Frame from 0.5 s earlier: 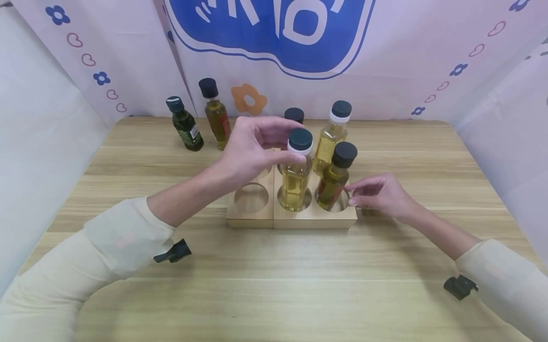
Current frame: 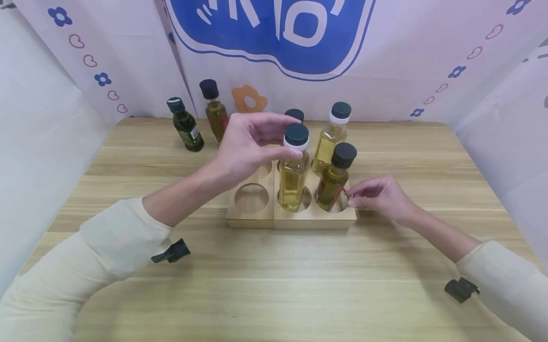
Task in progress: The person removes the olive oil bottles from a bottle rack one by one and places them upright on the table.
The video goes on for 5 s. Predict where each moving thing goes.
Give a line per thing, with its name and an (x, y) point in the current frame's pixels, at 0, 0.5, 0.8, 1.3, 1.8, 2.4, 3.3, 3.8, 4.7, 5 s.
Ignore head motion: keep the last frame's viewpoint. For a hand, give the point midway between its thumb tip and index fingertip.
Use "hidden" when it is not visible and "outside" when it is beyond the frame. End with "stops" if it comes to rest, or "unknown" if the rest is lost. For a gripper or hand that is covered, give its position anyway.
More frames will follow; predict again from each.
clear bottle of pale oil with green cap: (292, 174) (290, 170) (290, 168) (287, 157) (273, 142) (265, 129) (258, 116) (253, 109) (250, 107) (249, 106)
left hand: (293, 139) (288, 134) (288, 130) (283, 115) (268, 98) (259, 82) (248, 70) (243, 64) stops

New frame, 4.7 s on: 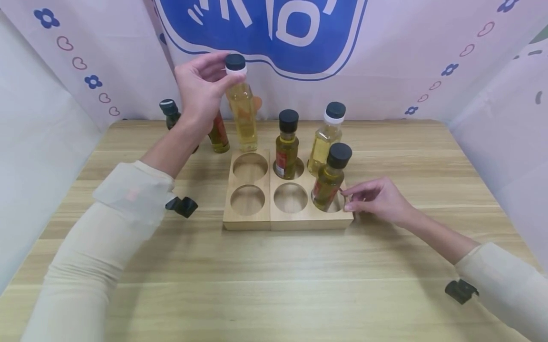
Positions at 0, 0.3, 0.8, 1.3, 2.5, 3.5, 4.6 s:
left hand: (232, 64) (232, 64) (232, 68) (236, 76) (237, 79) (237, 76) (248, 95)

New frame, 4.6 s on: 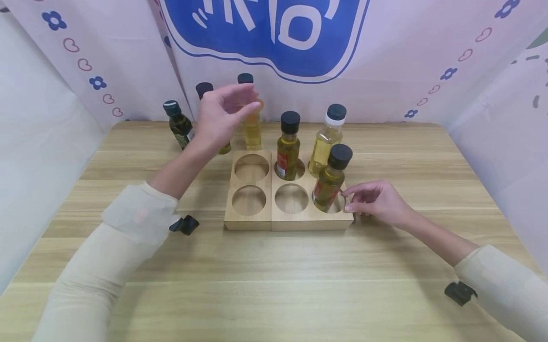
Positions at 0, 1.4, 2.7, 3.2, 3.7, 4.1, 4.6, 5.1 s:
left hand: (251, 96) (284, 118) (289, 119) (290, 116) (289, 114) (287, 111) (287, 107) (287, 104)

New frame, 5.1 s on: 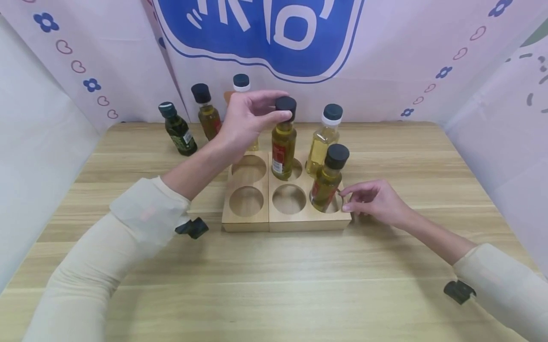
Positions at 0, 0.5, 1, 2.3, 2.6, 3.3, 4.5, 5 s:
olive oil bottle with red label and black cap: (283, 143) (285, 135) (284, 128) (283, 117) (283, 115) (282, 112) (282, 116) (284, 117)
left hand: (283, 105) (283, 94) (282, 86) (280, 74) (280, 74) (278, 71) (278, 78) (281, 82)

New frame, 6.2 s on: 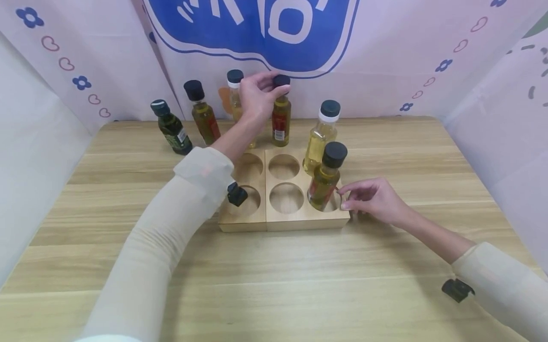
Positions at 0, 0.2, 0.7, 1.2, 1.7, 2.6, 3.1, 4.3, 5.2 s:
left hand: (278, 79) (278, 79) (278, 79) (278, 80) (275, 82) (258, 121) (238, 144) (229, 164) (229, 164)

